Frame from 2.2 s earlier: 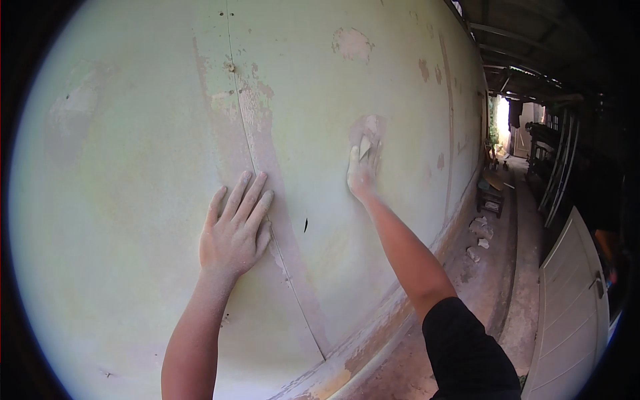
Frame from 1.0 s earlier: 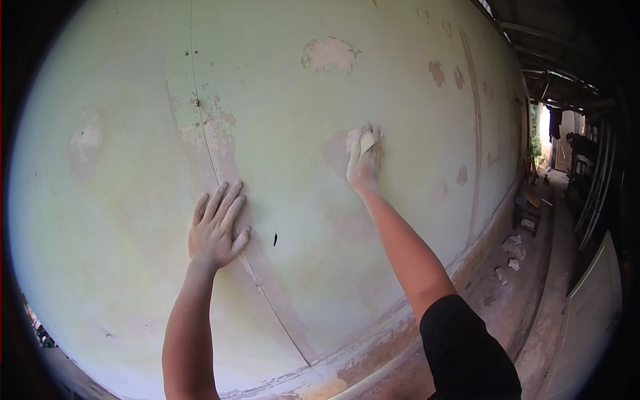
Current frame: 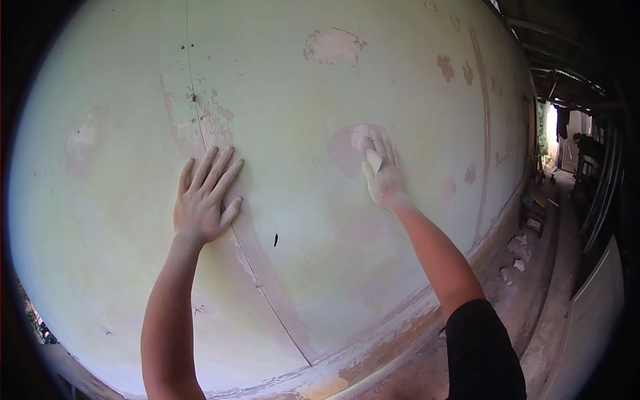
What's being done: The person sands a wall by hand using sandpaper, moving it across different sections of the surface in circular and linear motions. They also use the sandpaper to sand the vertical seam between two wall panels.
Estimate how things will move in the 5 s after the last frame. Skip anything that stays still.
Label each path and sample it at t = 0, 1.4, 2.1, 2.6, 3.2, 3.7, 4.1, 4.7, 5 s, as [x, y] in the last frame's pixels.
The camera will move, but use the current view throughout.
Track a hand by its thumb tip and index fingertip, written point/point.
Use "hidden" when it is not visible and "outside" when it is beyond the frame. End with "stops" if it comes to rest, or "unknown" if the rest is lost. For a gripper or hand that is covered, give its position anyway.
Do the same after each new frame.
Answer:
folded sheet of sandpaper: [377, 157] [379, 63] [360, 87] [359, 87] [379, 70] [362, 67] [361, 72] [387, 64] [348, 78]
right hand: [363, 163]/[365, 138] [361, 66]/[364, 47] [344, 84]/[336, 66] [347, 87]/[332, 72] [361, 76]/[350, 59] [350, 73]/[339, 55] [357, 84]/[338, 67] [386, 71]/[378, 54] [339, 87]/[330, 67]

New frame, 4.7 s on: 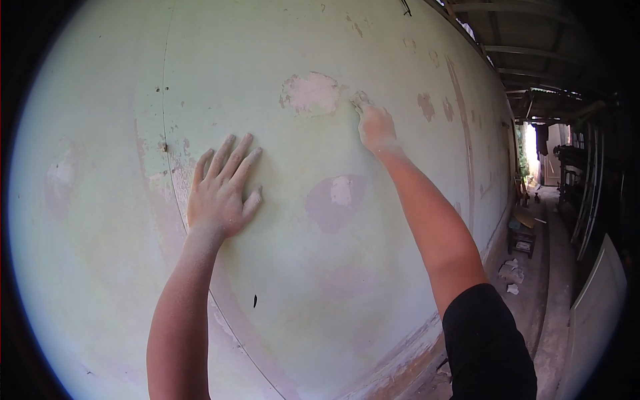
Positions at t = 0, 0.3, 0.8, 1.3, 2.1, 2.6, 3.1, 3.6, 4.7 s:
folded sheet of sandpaper: [367, 108] [327, 127] [335, 103] [323, 101] hidden hidden hidden [312, 114] [341, 106]
right hand: [366, 116]/[357, 98] [317, 136]/[307, 115] [320, 106]/[321, 89] [300, 112]/[296, 86] unknown

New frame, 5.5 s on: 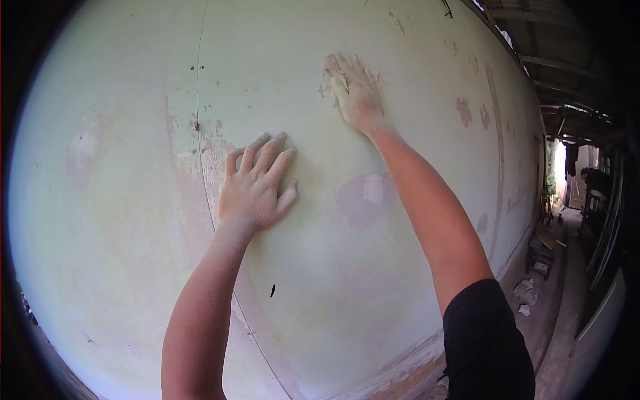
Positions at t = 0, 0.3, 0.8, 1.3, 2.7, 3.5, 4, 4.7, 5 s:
folded sheet of sandpaper: [348, 79] [364, 69] [365, 73] [347, 86] [328, 82] [351, 83] [349, 78] [346, 73] [334, 94]
left hand: [288, 183]/[288, 150] [288, 184]/[287, 152] [287, 181]/[284, 150] [286, 183]/[285, 153] [288, 186]/[284, 156] [266, 157]/[265, 118] [266, 157]/[265, 121] [264, 155]/[261, 127] [263, 158]/[259, 128]
right hand: [337, 79]/[335, 59] [355, 66]/[352, 52] [359, 74]/[354, 58] [315, 96]/[317, 72] [314, 87]/[309, 64] [332, 89]/[324, 66] unknown

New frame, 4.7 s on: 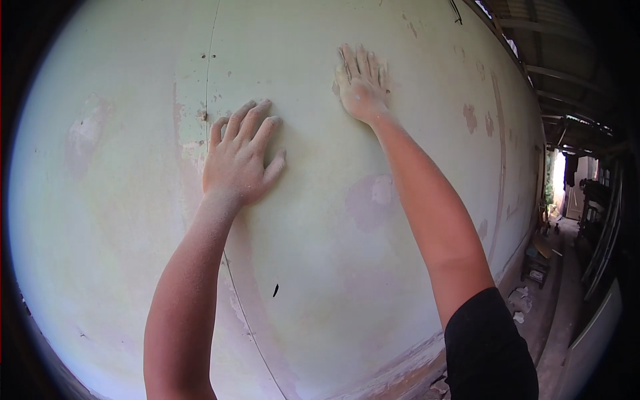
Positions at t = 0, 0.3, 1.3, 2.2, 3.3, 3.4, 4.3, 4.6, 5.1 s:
folded sheet of sandpaper: [360, 72] [348, 92] hidden [336, 66] [301, 128] [322, 81] [324, 63] [305, 132] [295, 140]
left hand: [275, 150]/[273, 121] [274, 153]/[271, 122] [272, 149]/[266, 124] [269, 148]/[263, 127] [251, 146]/[250, 130] [253, 149]/[252, 133] [217, 169]/[221, 128] stops
right hand: [340, 68]/[344, 46] [333, 106]/[323, 77] unknown

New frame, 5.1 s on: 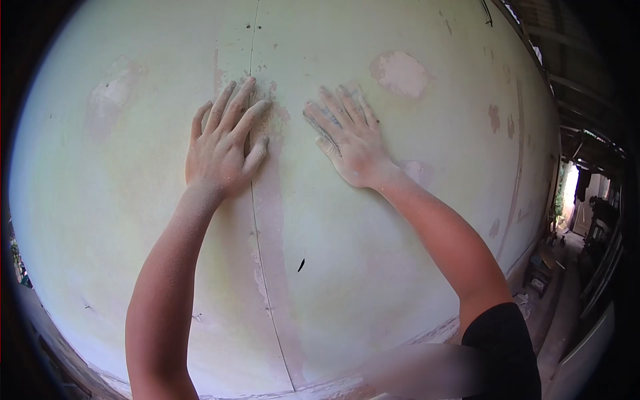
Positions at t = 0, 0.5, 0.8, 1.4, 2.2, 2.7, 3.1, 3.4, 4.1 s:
folded sheet of sandpaper: [338, 117] [350, 64] [350, 77] [348, 93] [364, 39] [292, 106] [283, 94] [292, 69] [307, 64]
left hand: [255, 139]/[262, 100] [254, 137]/[256, 96] [254, 136]/[253, 97] [255, 134]/[251, 100] [241, 137]/[236, 106] [230, 130]/[227, 110] [230, 127]/[231, 92] [232, 95]/[239, 70] [234, 95]/[237, 82]
right hand: [321, 130]/[311, 97] [325, 68]/[326, 39] [331, 86]/[323, 56] [335, 107]/[320, 80] [340, 43]/[337, 20] [276, 134]/[263, 98] [255, 112]/[262, 70] [264, 89]/[270, 51] [281, 75]/[290, 44]

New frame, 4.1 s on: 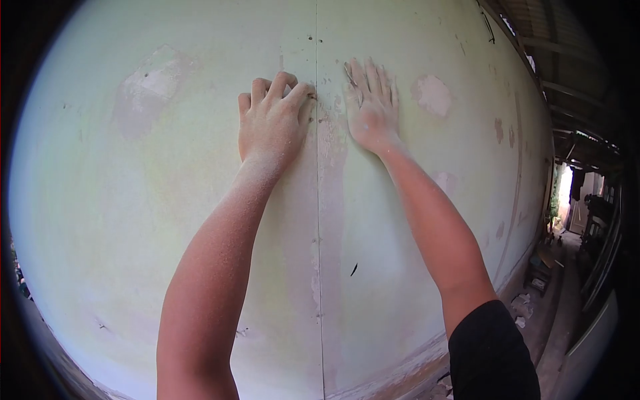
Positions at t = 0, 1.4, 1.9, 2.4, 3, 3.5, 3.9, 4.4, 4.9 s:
folded sheet of sandpaper: [367, 83] [367, 78] [378, 83] [373, 84] [373, 130] [368, 122] [376, 63] [355, 83] [357, 108]
left hand: [303, 104]/[305, 92] [311, 95]/[311, 90] [310, 97]/[308, 90] [308, 96]/[310, 88] [305, 95]/[309, 87] [307, 95]/[312, 86] [307, 102]/[312, 99] [301, 107]/[310, 97] [299, 126]/[314, 97]
right hand: [343, 90]/[350, 62] [342, 84]/[354, 54] [349, 93]/[358, 62] [348, 89]/[357, 57] [350, 150]/[348, 114] [342, 142]/[346, 101] [354, 67]/[365, 41] [334, 99]/[333, 64] [346, 133]/[328, 114]

